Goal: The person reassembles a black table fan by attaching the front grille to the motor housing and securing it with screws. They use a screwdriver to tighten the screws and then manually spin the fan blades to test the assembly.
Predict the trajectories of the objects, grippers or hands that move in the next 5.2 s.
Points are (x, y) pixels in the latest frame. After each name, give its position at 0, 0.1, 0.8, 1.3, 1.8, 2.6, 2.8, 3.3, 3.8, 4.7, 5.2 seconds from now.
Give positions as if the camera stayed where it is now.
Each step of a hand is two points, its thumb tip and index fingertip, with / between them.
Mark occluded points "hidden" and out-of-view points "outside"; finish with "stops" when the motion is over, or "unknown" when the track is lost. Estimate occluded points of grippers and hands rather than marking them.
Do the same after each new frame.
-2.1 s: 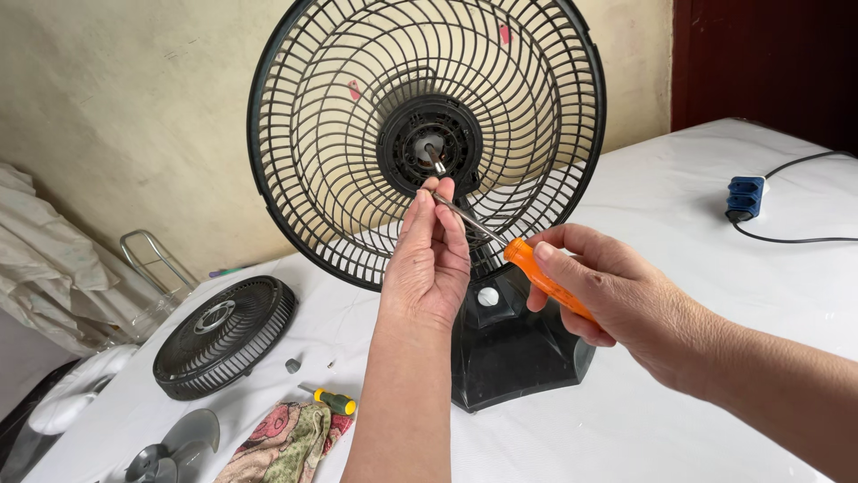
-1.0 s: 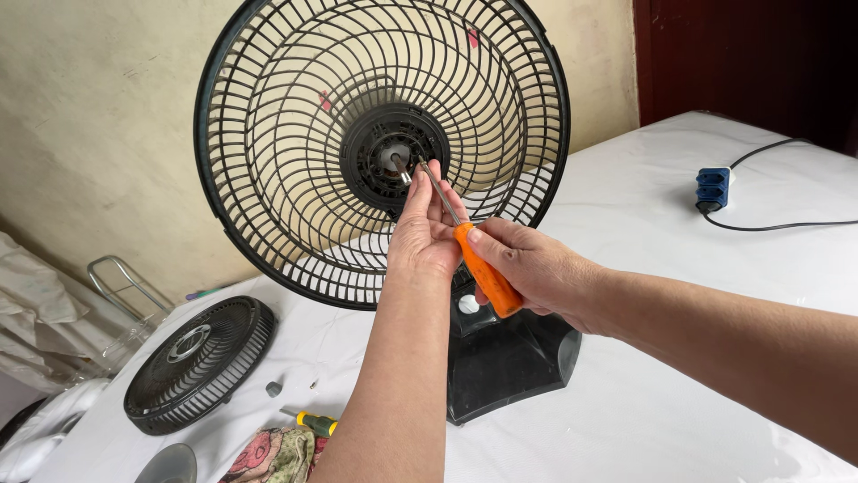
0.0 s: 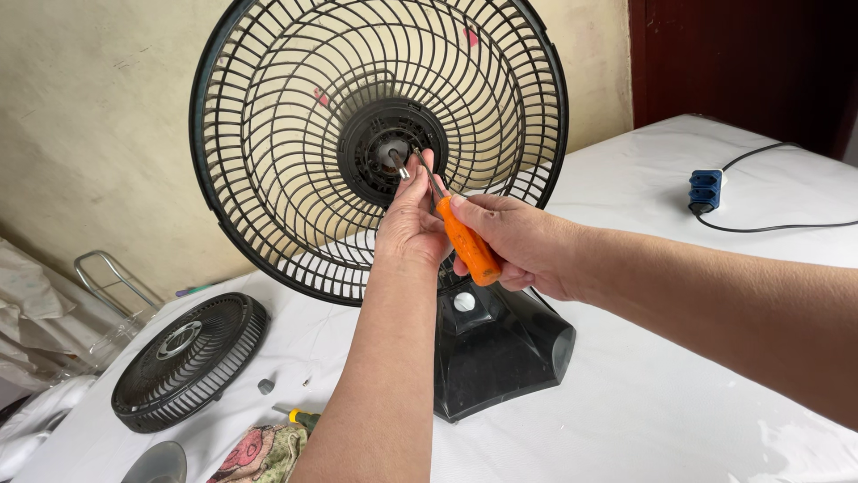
orange-handled screwdriver: (453, 220) (453, 218) (446, 206) (451, 187) (475, 185) (481, 170) (480, 158) (476, 163) (480, 161) (465, 163) (468, 166)
left hand: (420, 167)/(419, 156) (420, 168)/(417, 156) (417, 166)/(426, 165) (427, 161)/(439, 164) (407, 173)/(426, 182) (422, 161)/(431, 166) (421, 159)/(428, 163) (420, 156)/(426, 163) (420, 155)/(425, 168) (419, 163)/(428, 175) (426, 164)/(439, 171)
right hand: (452, 192)/(442, 229) (451, 188)/(441, 226) (433, 215)/(461, 223) (461, 195)/(459, 209) (477, 210)/(501, 199) (495, 194)/(512, 157) (499, 177)/(513, 142) (491, 185)/(515, 141) (491, 178)/(518, 152) (480, 175)/(501, 148) (488, 188)/(508, 159)

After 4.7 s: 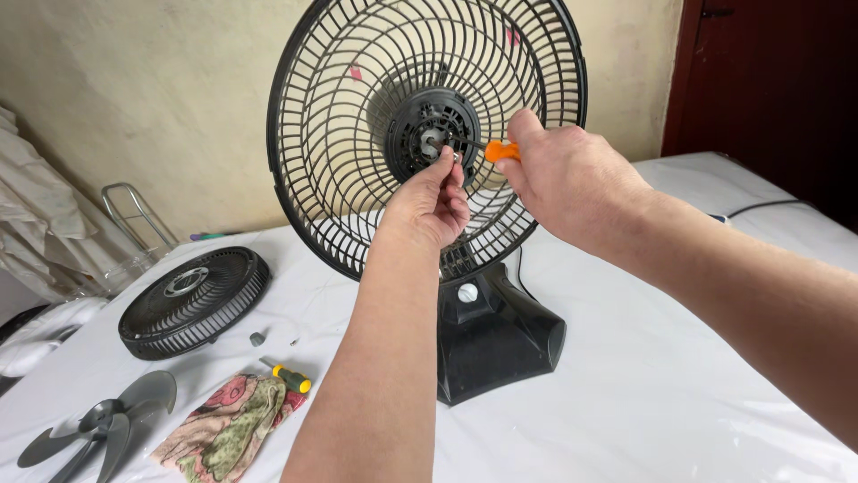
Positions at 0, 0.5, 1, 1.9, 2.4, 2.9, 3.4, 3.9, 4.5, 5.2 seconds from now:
right hand: (509, 166)/(534, 143) (514, 180)/(539, 155) (511, 173)/(540, 140) (499, 148)/(504, 157) (508, 149)/(511, 163) (500, 163)/(505, 174) (501, 155)/(501, 175) (497, 161)/(501, 188) (499, 164)/(515, 185) (500, 169)/(520, 184)

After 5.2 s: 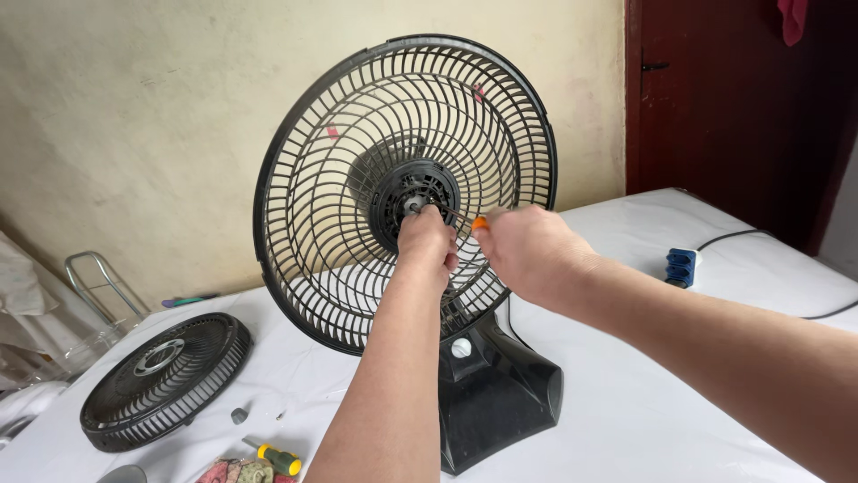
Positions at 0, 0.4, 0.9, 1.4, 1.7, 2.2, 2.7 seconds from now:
right hand: (480, 231)/(501, 241) (487, 210)/(482, 233) (484, 230)/(510, 232) (489, 207)/(475, 238) (493, 219)/(518, 229) (480, 239)/(488, 239) (493, 220)/(483, 248)

